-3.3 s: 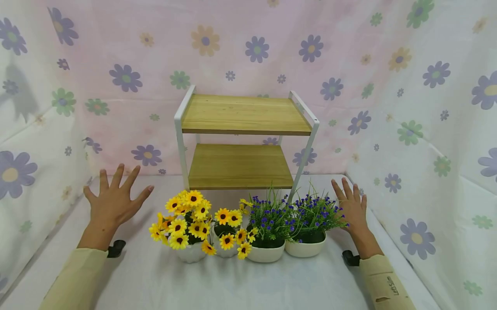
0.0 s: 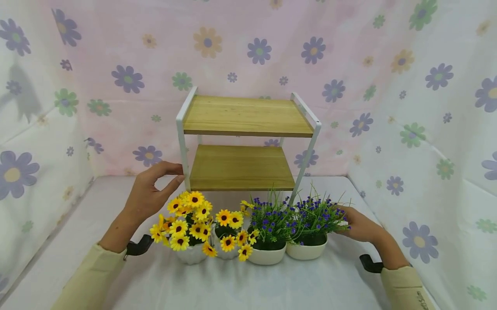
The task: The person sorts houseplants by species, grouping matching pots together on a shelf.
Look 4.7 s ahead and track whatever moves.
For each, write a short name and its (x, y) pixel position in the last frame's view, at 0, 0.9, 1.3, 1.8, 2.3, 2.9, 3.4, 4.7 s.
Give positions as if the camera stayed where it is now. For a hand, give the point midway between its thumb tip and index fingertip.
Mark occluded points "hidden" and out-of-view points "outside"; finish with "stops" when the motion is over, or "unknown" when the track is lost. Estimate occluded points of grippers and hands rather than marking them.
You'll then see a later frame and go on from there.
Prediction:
purple flower plant in white oval pot: (310, 232) (310, 233) (311, 231) (322, 223) (332, 210) (343, 196) (344, 185) (306, 103)
right hand: (321, 221) (308, 228) (311, 232) (324, 229) (333, 214) (340, 201) (340, 192) (304, 116)

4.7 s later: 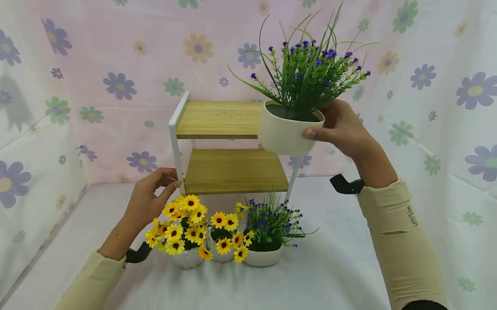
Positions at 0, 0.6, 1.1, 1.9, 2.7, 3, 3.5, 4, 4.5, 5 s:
purple flower plant in white oval pot: (296, 104) (285, 95) (281, 89) stops
right hand: (295, 117) (284, 108) (283, 101) (293, 101) (317, 141) (316, 164) (301, 193) (292, 212) (278, 231) (268, 248)

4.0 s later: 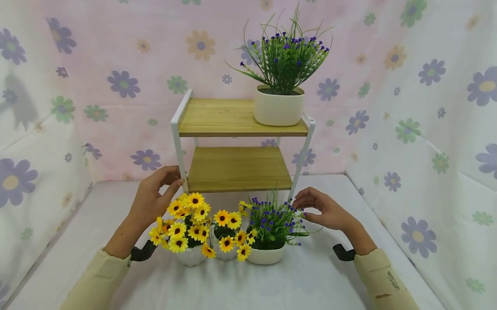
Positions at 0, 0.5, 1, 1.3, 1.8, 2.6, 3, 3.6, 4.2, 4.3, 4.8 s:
purple flower plant in white oval pot: (268, 236) (268, 236) (268, 236) (267, 237) (269, 237) (279, 224) (283, 217) (279, 208) (267, 186) (263, 179) (235, 126)
right hand: (293, 208) (280, 227) (269, 244) (265, 243) (265, 245) (275, 233) (276, 225) (273, 222) (265, 195) (264, 184) (246, 132)

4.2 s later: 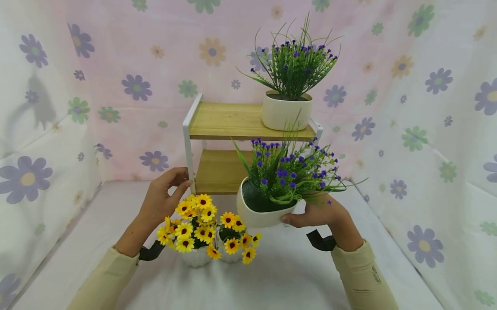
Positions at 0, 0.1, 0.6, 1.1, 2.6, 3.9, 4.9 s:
purple flower plant in white oval pot: (274, 189) (271, 181) (245, 129) (225, 97) (220, 88) stops
right hand: (272, 198) (271, 186) (255, 135) (232, 109) (229, 96) (249, 131) (253, 194)

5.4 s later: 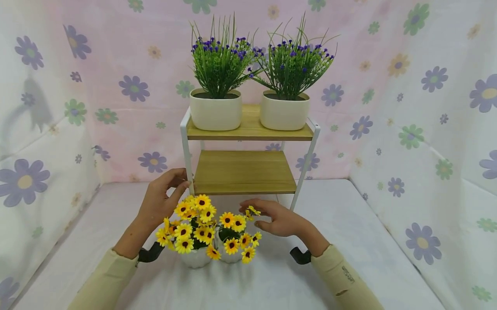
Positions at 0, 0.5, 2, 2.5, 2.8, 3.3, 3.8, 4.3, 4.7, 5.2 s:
orange-yellow sunflowers in white ribbed pot: (232, 239) (232, 239) (244, 229) (252, 217) (262, 200) (269, 176) (268, 166) (268, 164) stops
right hand: (242, 215) (230, 230) (238, 223) (250, 214) (259, 202) (264, 182) (264, 169) (263, 167) stops

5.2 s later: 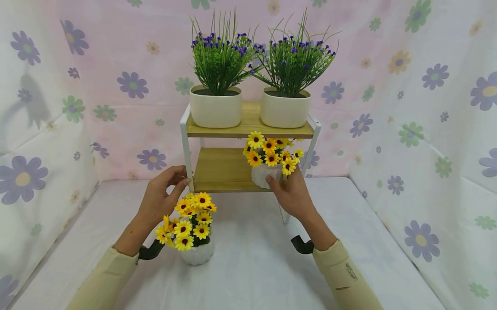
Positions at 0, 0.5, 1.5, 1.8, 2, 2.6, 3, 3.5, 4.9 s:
yellow sunflowers in white ribbed pot: (192, 229) (192, 229) (192, 229) (192, 229) (192, 228) (192, 230) (196, 229) (205, 211) (216, 162)
right hand: (267, 164) (272, 182) (222, 227) (204, 235) (197, 236) (187, 234) (191, 235) (201, 219) (215, 171)

